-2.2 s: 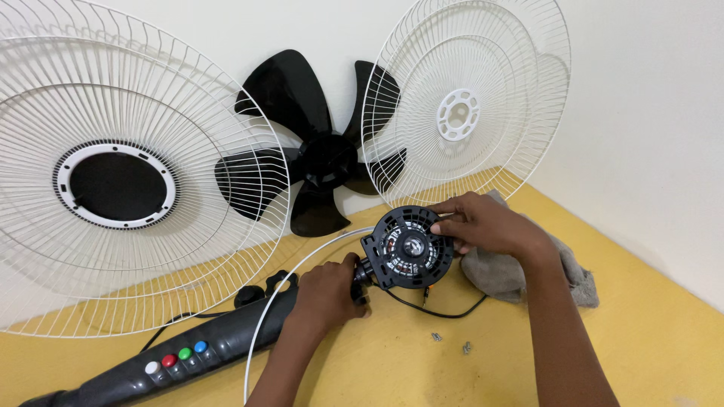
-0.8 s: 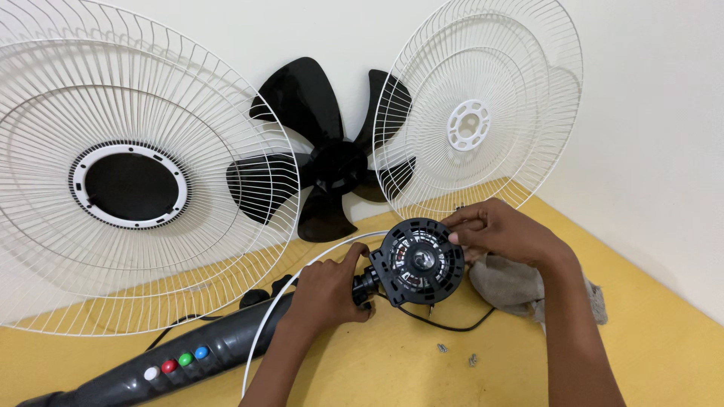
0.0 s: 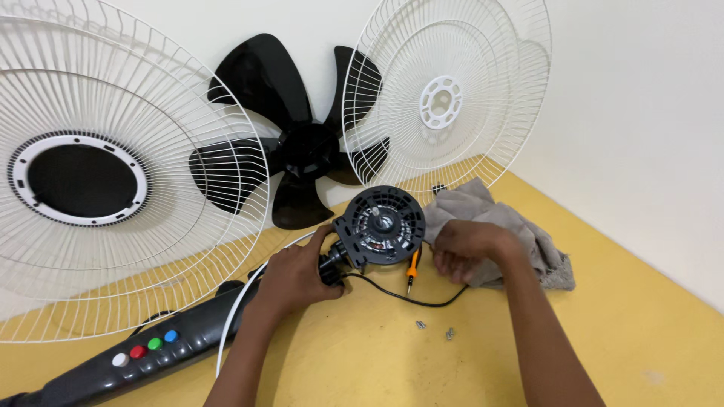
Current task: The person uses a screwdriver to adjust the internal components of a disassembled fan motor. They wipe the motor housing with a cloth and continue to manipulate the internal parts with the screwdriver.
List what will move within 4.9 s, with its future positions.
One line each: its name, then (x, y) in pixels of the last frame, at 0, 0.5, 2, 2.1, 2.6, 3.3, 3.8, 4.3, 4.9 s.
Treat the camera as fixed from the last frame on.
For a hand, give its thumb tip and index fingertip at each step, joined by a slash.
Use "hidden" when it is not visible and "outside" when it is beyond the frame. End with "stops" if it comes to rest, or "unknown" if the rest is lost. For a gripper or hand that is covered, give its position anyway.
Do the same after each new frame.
orange and black screwdriver: (413, 267) (442, 255) (440, 190) (438, 189) (421, 183) (397, 175) (405, 176) (422, 178) (415, 178)
small metal screw: (421, 324) (421, 324) hidden hidden (375, 203) (375, 203) hidden hidden hidden
left hand: (344, 293)/(332, 224) (349, 300)/(335, 226) (420, 312)/(421, 311) (430, 307)/(430, 305) (372, 201)/(368, 195) (371, 203)/(367, 201) (370, 204)/(364, 199) (373, 205)/(372, 199) (328, 307)/(310, 261)
right hand: (436, 245)/(442, 267) (423, 246)/(445, 259) (394, 194)/(408, 206) (393, 194)/(407, 206) (397, 194)/(407, 206) (396, 194)/(412, 207) (394, 194)/(409, 205) (395, 194)/(412, 205) (397, 194)/(400, 197)

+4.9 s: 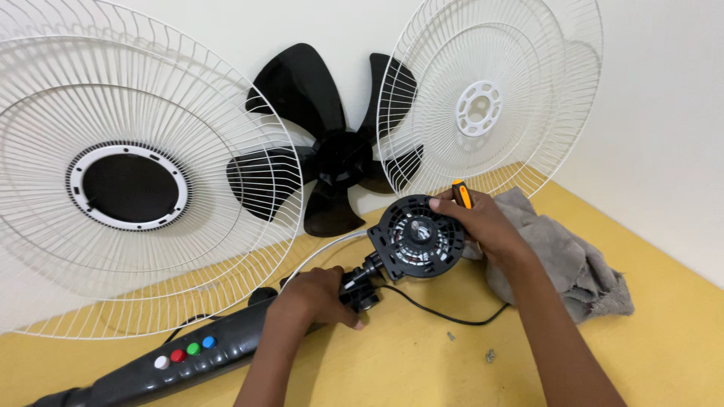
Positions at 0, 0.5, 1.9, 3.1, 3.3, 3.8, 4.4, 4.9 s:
black fan motor on its stand column: (417, 236) (429, 269) (430, 266) (428, 263) (433, 261) (429, 260) stops
orange and black screwdriver: (463, 198) (465, 214) (467, 209) (449, 209) (454, 206) (449, 205) (436, 218) (430, 228)
left hand: (359, 319)/(341, 271) (352, 318)/(342, 274) (352, 311)/(341, 270) (350, 308)/(339, 266) stops
right hand: (431, 205)/(434, 208) (449, 251)/(436, 228) (448, 242)/(439, 222) (428, 241)/(437, 225) (433, 234)/(435, 219) (428, 234)/(431, 221) (427, 235)/(431, 226) (419, 245)/(428, 237)

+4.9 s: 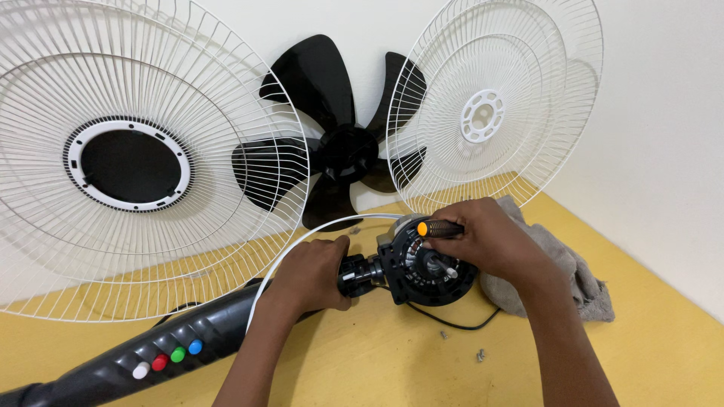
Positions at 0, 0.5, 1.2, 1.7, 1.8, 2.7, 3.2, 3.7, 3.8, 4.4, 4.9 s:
black fan motor on its stand column: (430, 262) (434, 260) (434, 259) (433, 256) (433, 259) (433, 261) (436, 267) (437, 264) (435, 257) (443, 251) (441, 247)
orange and black screwdriver: (441, 230) (446, 223) (443, 222) (458, 204) (459, 208) (454, 212) (460, 212) (456, 212) (455, 207) (449, 192) (452, 187)
left hand: (347, 305)/(338, 262) (347, 304)/(338, 260) (347, 304)/(339, 258) (349, 302)/(346, 240) (350, 301)/(349, 233) (351, 302)/(347, 251) (354, 305)/(347, 265) (359, 308)/(349, 268) (361, 308)/(349, 266) (360, 311)/(349, 271) (361, 309)/(370, 249)
right hand: (429, 246)/(438, 239) (436, 238)/(448, 228) (436, 238)/(434, 224) (435, 236)/(452, 206) (436, 242)/(446, 211) (438, 246)/(453, 226) (441, 249)/(452, 227) (438, 244)/(454, 219) (435, 237)/(451, 217) (440, 231)/(455, 216) (436, 225)/(448, 200)

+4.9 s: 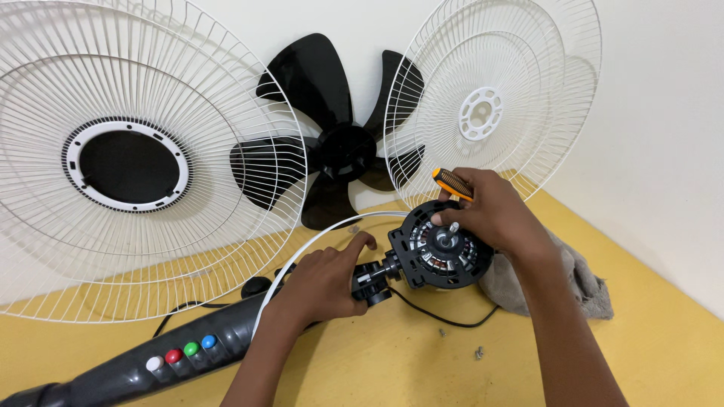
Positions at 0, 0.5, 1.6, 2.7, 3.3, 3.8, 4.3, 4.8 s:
orange and black screwdriver: (454, 185) (459, 186) (467, 176) (440, 188) (449, 192) (439, 195) (439, 192) (447, 191)
left hand: (364, 306)/(372, 247) (367, 311)/(403, 234) (362, 307)/(400, 231) (361, 307)/(399, 231) (362, 302)/(390, 220) (367, 298)/(378, 211) stops
right hand: (437, 222)/(449, 198) (436, 227)/(454, 207) (448, 190)/(450, 190) (443, 177)/(430, 149) (436, 195)/(454, 175) (440, 192)/(442, 165) (433, 191)/(432, 155) (429, 188)/(458, 165)

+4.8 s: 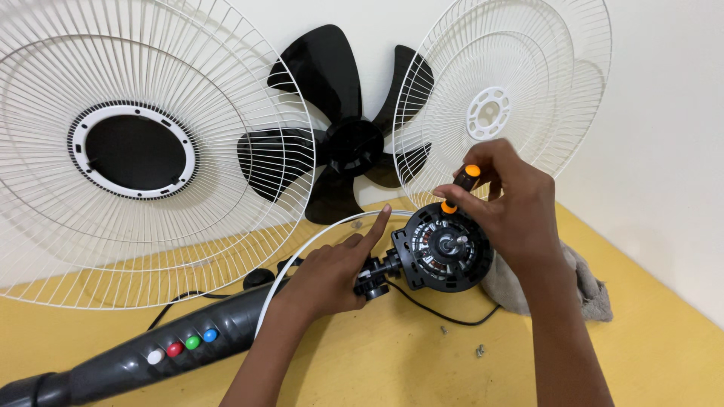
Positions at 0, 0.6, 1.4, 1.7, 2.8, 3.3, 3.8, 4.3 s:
left hand: (369, 296)/(385, 208) (369, 297)/(384, 208) (373, 300)/(383, 209) (365, 300)/(383, 208) (361, 300)/(382, 209) (360, 302)/(381, 210) (368, 302)/(361, 260) (366, 311)/(358, 260)
right hand: (441, 186)/(471, 164) (439, 191)/(466, 171) (439, 193)/(460, 177) (470, 197)/(468, 176) (443, 204)/(464, 201) (436, 206)/(452, 193) (454, 200)/(453, 188) (450, 200)/(454, 192)

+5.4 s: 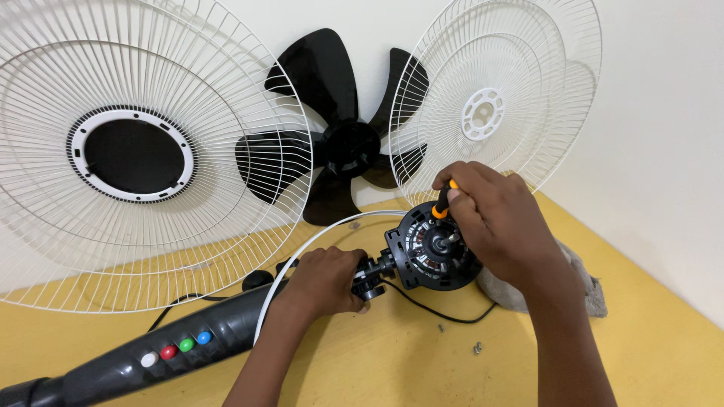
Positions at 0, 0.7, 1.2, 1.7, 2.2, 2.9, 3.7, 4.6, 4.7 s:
right hand: (446, 193)/(446, 185) (451, 195)/(444, 168) (425, 200)/(463, 184) (450, 190)/(444, 151) (432, 194)/(435, 161) (424, 198)/(457, 185) (428, 202)/(430, 190) (427, 193)/(426, 168) (431, 195)/(423, 164)

